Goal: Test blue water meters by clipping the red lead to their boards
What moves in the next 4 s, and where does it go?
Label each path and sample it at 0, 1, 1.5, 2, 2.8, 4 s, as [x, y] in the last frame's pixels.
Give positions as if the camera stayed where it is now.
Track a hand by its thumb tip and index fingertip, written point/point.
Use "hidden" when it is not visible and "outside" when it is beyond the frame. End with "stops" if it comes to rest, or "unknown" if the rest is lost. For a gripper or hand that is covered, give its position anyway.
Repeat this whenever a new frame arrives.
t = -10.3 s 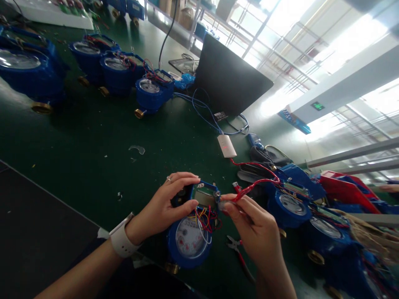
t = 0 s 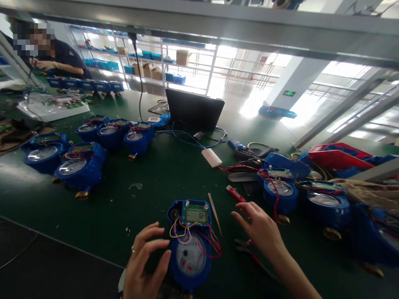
red-handled cutting pliers: [252, 252] hidden hidden [212, 275] [196, 261] [202, 257]
left hand: [163, 248]/[166, 241] [173, 227]/[179, 224] [178, 231]/[183, 228] [170, 237]/[172, 245] [166, 246]/[165, 253] [159, 248]/[158, 248]

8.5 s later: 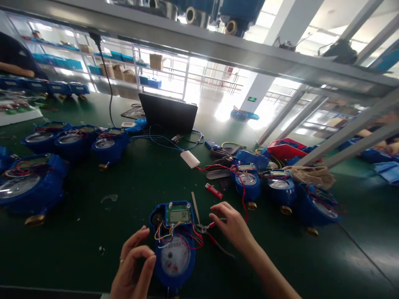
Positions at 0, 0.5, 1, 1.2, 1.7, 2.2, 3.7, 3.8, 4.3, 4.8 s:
red test lead with clip: [244, 197] [244, 197] [243, 200] [240, 197] [205, 192] [201, 192] [193, 194] stops
red-handled cutting pliers: [212, 233] [211, 241] stops
right hand: [209, 214]/[208, 212] [213, 192]/[214, 190] [238, 220]/[239, 218] [228, 214]/[225, 215] [198, 214]/[196, 212] [197, 218]/[195, 217] [193, 215]/[194, 221] [193, 215]/[195, 220] [195, 215]/[193, 215] [197, 215]/[193, 213]

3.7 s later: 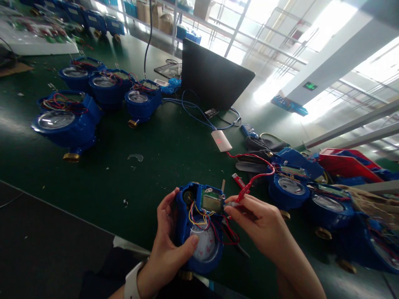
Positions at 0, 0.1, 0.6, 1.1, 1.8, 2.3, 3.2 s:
left hand: [195, 231]/[174, 194] [195, 232]/[174, 195] [189, 228]/[171, 194] [189, 229]/[187, 203] [189, 229]/[192, 205] stops
right hand: [226, 207]/[224, 212] [227, 206]/[224, 211] [229, 207]/[223, 205] stops

